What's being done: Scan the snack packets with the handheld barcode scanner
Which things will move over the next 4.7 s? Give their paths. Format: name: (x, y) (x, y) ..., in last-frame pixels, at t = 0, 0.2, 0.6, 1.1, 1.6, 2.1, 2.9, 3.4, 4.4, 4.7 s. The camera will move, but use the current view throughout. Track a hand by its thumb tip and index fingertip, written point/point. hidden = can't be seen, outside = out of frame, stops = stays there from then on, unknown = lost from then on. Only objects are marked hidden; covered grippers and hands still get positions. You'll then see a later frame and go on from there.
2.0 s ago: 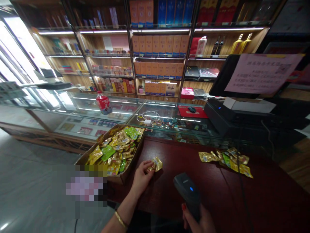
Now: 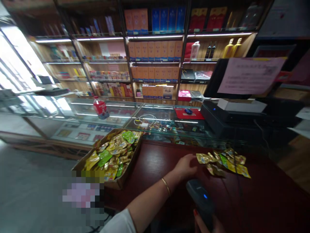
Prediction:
black handheld barcode scanner: hidden hidden hidden (172, 195) (172, 194) (169, 192) (173, 194) (177, 201) (172, 194) (170, 195)
gold snack packet: hidden hidden (97, 146) (145, 162) (150, 166) (154, 170) (155, 173) (155, 172) (157, 175) (158, 175)
left hand: (193, 168)/(196, 157) (135, 149)/(136, 140) (121, 143)/(115, 138) (144, 160)/(143, 153) (151, 165)/(150, 158) (156, 168)/(155, 161) (158, 171)/(156, 163) (157, 170)/(155, 163) (160, 171)/(159, 164) (161, 171)/(160, 164)

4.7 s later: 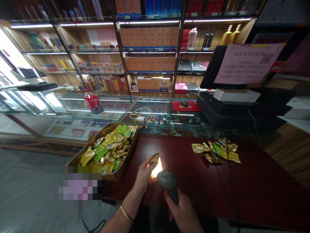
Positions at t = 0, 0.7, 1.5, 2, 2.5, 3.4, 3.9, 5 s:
black handheld barcode scanner: (168, 183) (176, 181) hidden hidden (187, 174) (184, 176) (183, 177) (185, 185)
gold snack packet: (155, 166) (158, 167) (215, 153) hidden hidden hidden hidden hidden
green snack packet: (100, 152) (100, 152) (100, 152) (100, 152) (99, 152) (154, 174) (163, 169) (155, 154)
left hand: (158, 162)/(157, 156) (161, 164)/(160, 158) (219, 163)/(217, 149) (214, 153)/(207, 140) (103, 151)/(98, 143) (158, 183)/(158, 168) (165, 174)/(159, 163) (160, 155)/(151, 151)
right hand: (165, 191)/(165, 196) (175, 190)/(174, 191) unknown

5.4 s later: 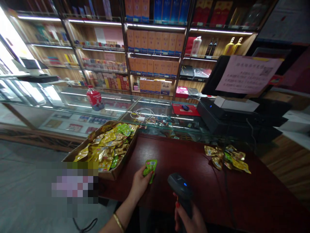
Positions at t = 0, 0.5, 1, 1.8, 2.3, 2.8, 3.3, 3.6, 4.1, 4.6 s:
black handheld barcode scanner: (181, 189) (177, 187) (175, 185) (191, 190) (180, 185) (180, 185) (178, 186) (177, 187) (172, 190) (168, 187)
green snack packet: (150, 169) (151, 169) (152, 171) (190, 170) (198, 166) stops
gold snack packet: hidden hidden hidden hidden (100, 141) (113, 142) (144, 171) (143, 171) (143, 168) (143, 164)
left hand: (154, 171)/(154, 166) (152, 172)/(152, 172) (153, 170)/(153, 173) (188, 171)/(188, 164) (109, 151)/(110, 140) (116, 144)/(117, 142) (137, 173)/(146, 170) (143, 172)/(136, 164) (149, 168)/(145, 164) (145, 169)/(145, 163)
right hand: (178, 201)/(174, 202) (175, 197)/(171, 205) (174, 194)/(170, 201) (184, 199)/(178, 198) (175, 193)/(172, 190) (175, 194)/(173, 191) (172, 196)/(170, 193) (172, 197)/(169, 196) (168, 202)/(169, 213) (165, 198)/(161, 199)

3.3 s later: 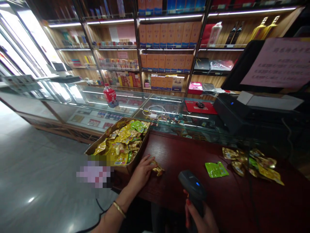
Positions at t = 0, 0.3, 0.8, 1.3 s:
black handheld barcode scanner: (193, 188) (192, 188) (186, 191) (183, 188)
gold snack packet: (156, 168) (155, 167) (155, 165) (155, 161)
left hand: (149, 169)/(158, 167) (155, 169)/(149, 160) (161, 166)/(157, 161) (158, 167)/(157, 160)
right hand: (187, 198)/(184, 194) (187, 199)/(182, 197) (183, 203)/(183, 214) (179, 199)/(175, 199)

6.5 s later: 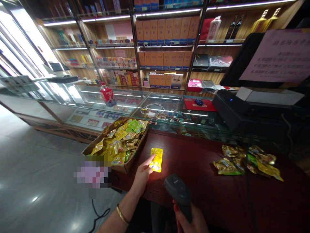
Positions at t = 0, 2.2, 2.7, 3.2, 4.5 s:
yellow snack packet: (156, 160) (210, 166) stops
gold snack packet: hidden (109, 144) (148, 158) (156, 163) (158, 169)
left hand: (155, 169)/(156, 156) (124, 146)/(117, 144) (150, 163)/(148, 157) (157, 169)/(155, 166) (159, 169)/(159, 174)

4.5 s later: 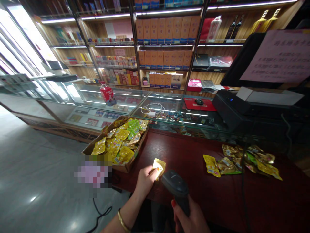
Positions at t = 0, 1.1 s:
black handheld barcode scanner: (176, 187) (181, 195)
gold snack packet: (158, 168) (151, 172)
left hand: (159, 168)/(160, 174) (150, 178)/(155, 172)
right hand: (173, 199)/(172, 204) (178, 213)/(179, 212)

